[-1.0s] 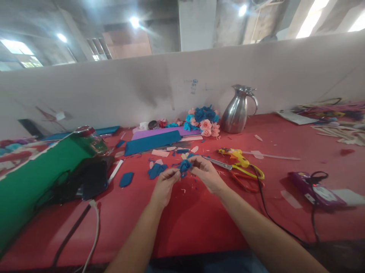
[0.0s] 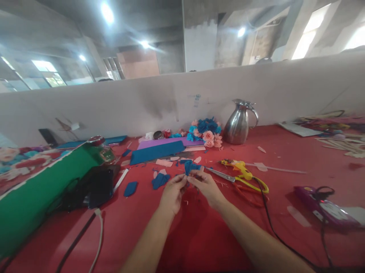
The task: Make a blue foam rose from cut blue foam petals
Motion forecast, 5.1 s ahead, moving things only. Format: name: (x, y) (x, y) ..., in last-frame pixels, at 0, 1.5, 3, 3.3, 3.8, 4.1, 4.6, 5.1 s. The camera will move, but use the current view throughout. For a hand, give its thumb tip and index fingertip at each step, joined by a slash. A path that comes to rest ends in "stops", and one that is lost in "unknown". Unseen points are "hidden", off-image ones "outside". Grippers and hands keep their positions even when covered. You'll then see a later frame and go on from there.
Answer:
blue foam rose: (189, 168) (188, 176) (183, 169) (184, 169) (191, 172) stops
left hand: (191, 178)/(189, 177) (185, 173)/(184, 179) (187, 177)/(186, 175) (187, 177)/(186, 178) (189, 179)/(189, 178) stops
right hand: (188, 177)/(188, 177) (190, 182)/(188, 185) (191, 177)/(190, 178) (199, 168)/(198, 177) (194, 171)/(195, 175) stops

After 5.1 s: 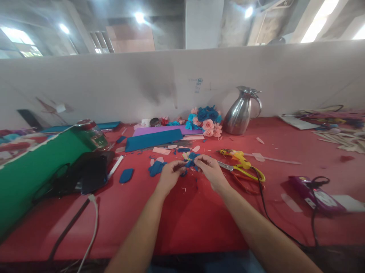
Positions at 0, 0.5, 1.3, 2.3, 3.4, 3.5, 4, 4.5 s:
right hand: (194, 160)/(195, 165) (194, 160)/(195, 165) (195, 161)/(196, 164) (194, 162)/(195, 162) (194, 163)/(195, 162) (194, 162)/(194, 162) (195, 161)/(194, 159) (190, 167)/(191, 160)

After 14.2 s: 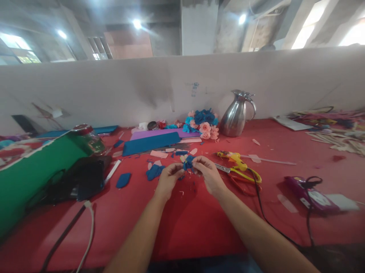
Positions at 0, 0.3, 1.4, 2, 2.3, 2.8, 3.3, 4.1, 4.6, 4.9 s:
right hand: (193, 164)/(194, 165) (192, 165)/(192, 166) (187, 171)/(186, 169) (187, 168)/(187, 168) (189, 166)/(191, 169) (187, 171)/(188, 168) (185, 170)/(188, 170) stops

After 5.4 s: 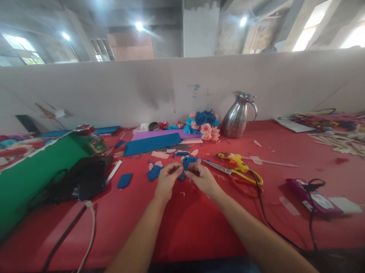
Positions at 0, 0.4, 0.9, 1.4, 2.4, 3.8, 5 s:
left hand: (185, 168)/(183, 168) (184, 168)/(183, 168) (182, 167)/(182, 171) (183, 167)/(182, 172) (178, 166)/(177, 167) (187, 171)/(188, 169) (189, 171)/(187, 169)
right hand: (185, 173)/(188, 173) (185, 173)/(188, 173) (185, 173)/(188, 173) (186, 173)/(188, 172) (185, 174)/(183, 174) (189, 166)/(189, 169) (191, 169)/(189, 169)

